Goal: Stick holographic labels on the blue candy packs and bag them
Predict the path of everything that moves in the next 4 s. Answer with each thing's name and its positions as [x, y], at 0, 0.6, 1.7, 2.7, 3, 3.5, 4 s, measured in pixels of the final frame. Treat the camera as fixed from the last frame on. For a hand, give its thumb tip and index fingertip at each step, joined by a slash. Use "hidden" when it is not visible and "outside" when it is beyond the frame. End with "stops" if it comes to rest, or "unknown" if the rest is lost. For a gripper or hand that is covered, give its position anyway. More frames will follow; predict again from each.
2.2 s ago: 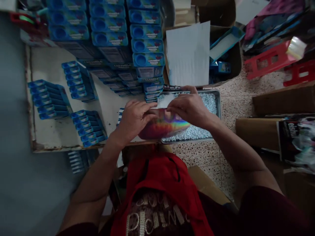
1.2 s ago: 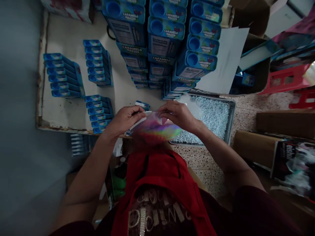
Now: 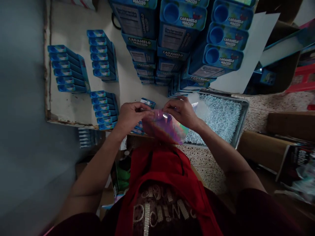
holographic label sheet: [164, 127] [160, 122] [153, 118] [148, 117] [140, 119] stops
holographic label strip: hidden hidden hidden [135, 105] [98, 93] [89, 52] [95, 34]
left hand: [155, 111]/[150, 110] [138, 105]/[139, 104] [131, 93]/[128, 97] [130, 88]/[126, 92] [119, 79]/[119, 81] [71, 43]/[86, 55] [84, 30]/[83, 34]
right hand: [166, 109]/[165, 113] [155, 102]/[155, 104] [145, 93]/[144, 94] [129, 103]/[132, 106] [91, 86]/[98, 91] [78, 39]/[91, 49] [93, 27]/[100, 34]

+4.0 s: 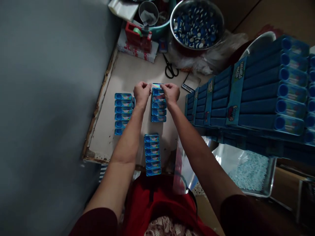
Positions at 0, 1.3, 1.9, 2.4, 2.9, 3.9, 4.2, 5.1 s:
holographic label sheet: [188, 165] [188, 165] [188, 165] [188, 165] [188, 165] [193, 164] [192, 162] [191, 154]
right hand: [161, 84]/[161, 87] [163, 80]/[168, 84] [160, 90]/[166, 89] [161, 92]/[164, 88] [165, 94]/[172, 91] [187, 140]/[185, 136] [187, 149]/[184, 144] [172, 120]/[172, 122]

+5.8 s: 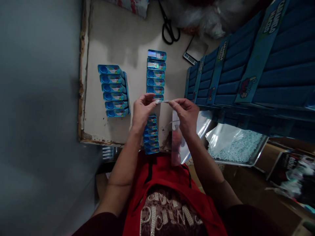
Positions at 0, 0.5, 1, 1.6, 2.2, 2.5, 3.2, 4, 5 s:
holographic label strip: [163, 102] [161, 100] [155, 92] [150, 70] [152, 75] stops
holographic label strip: hidden hidden hidden hidden [156, 89] [155, 89] [152, 89] [153, 81] [153, 81]
left hand: [160, 99]/[156, 96] [156, 96]/[154, 99] [148, 86]/[147, 92] [142, 64]/[141, 70] [147, 68]/[144, 75] unknown
right hand: [169, 100]/[170, 104] [166, 97]/[168, 100] [161, 87]/[163, 94] [156, 70]/[157, 73] [156, 73]/[163, 76] [160, 67]/[166, 72] [156, 81]/[166, 81] [157, 79]/[164, 76] [192, 118]/[190, 112]

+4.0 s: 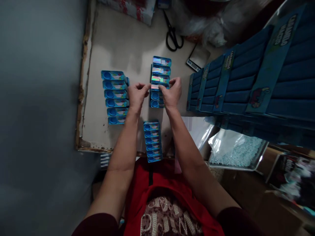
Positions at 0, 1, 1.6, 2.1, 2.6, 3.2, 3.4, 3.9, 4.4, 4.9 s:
holographic label sheet: [195, 139] [200, 149] [202, 149] [199, 147] [196, 147] [194, 146] [194, 145] [194, 141] stops
holographic label strip: hidden hidden hidden hidden hidden hidden hidden [186, 120] [158, 103] [154, 94]
left hand: [150, 84]/[147, 87] [186, 120]/[187, 119] [185, 121]/[186, 123] [181, 120]/[181, 123] [184, 121]/[182, 124] [183, 120]/[182, 123] [184, 118]/[183, 121] [173, 114]/[182, 118] [154, 100]/[152, 104] [148, 92]/[146, 94]
right hand: [160, 85]/[166, 82] [195, 124]/[193, 118] [193, 130]/[190, 122] [187, 127]/[183, 120] [188, 125]/[187, 119] [190, 128]/[187, 127] [196, 134]/[196, 136] [197, 124]/[194, 123] [165, 101]/[165, 102] [159, 94]/[159, 95]

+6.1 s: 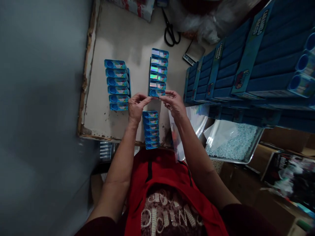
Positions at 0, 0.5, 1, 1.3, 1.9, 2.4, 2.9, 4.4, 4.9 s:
holographic label strip: [155, 98] [153, 93] [152, 92] [151, 92] [154, 93] stops
left hand: [152, 97]/[148, 101] [146, 93]/[145, 96] [145, 92]/[143, 94] [145, 92]/[143, 94] [148, 97]/[146, 96] [186, 109]/[186, 110] [184, 110]/[184, 112] [140, 113]/[139, 116] [142, 113]/[140, 116]
right hand: [157, 93]/[165, 93] [159, 90]/[167, 90] [159, 91]/[168, 92] [159, 91]/[165, 91] [162, 98]/[166, 93] [197, 117]/[194, 113] [189, 116]/[185, 111] [150, 112]/[151, 114] [150, 112]/[154, 113]

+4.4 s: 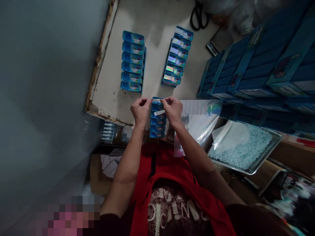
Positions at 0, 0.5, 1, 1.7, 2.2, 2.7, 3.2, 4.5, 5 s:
holographic label sheet: [194, 123] [194, 123] [194, 123] [194, 123] [194, 123] [194, 123] [196, 131] [196, 133] [202, 135]
holographic label strip: [159, 113] [159, 111] [161, 106] [155, 108] [156, 108] stops
left hand: [151, 98]/[149, 101] [152, 98]/[149, 101] [154, 103]/[153, 106] [152, 106]/[147, 109] [153, 105]/[148, 108] [156, 100]/[153, 98] [205, 105]/[205, 106] [205, 108]/[205, 110] [214, 108]/[207, 109]
right hand: [162, 98]/[162, 102] [161, 99]/[165, 101] [164, 96]/[174, 100] [161, 106]/[165, 104] [162, 107]/[168, 103] [176, 114]/[178, 104] [215, 116]/[213, 109] [211, 122]/[207, 122] [228, 138]/[223, 137]

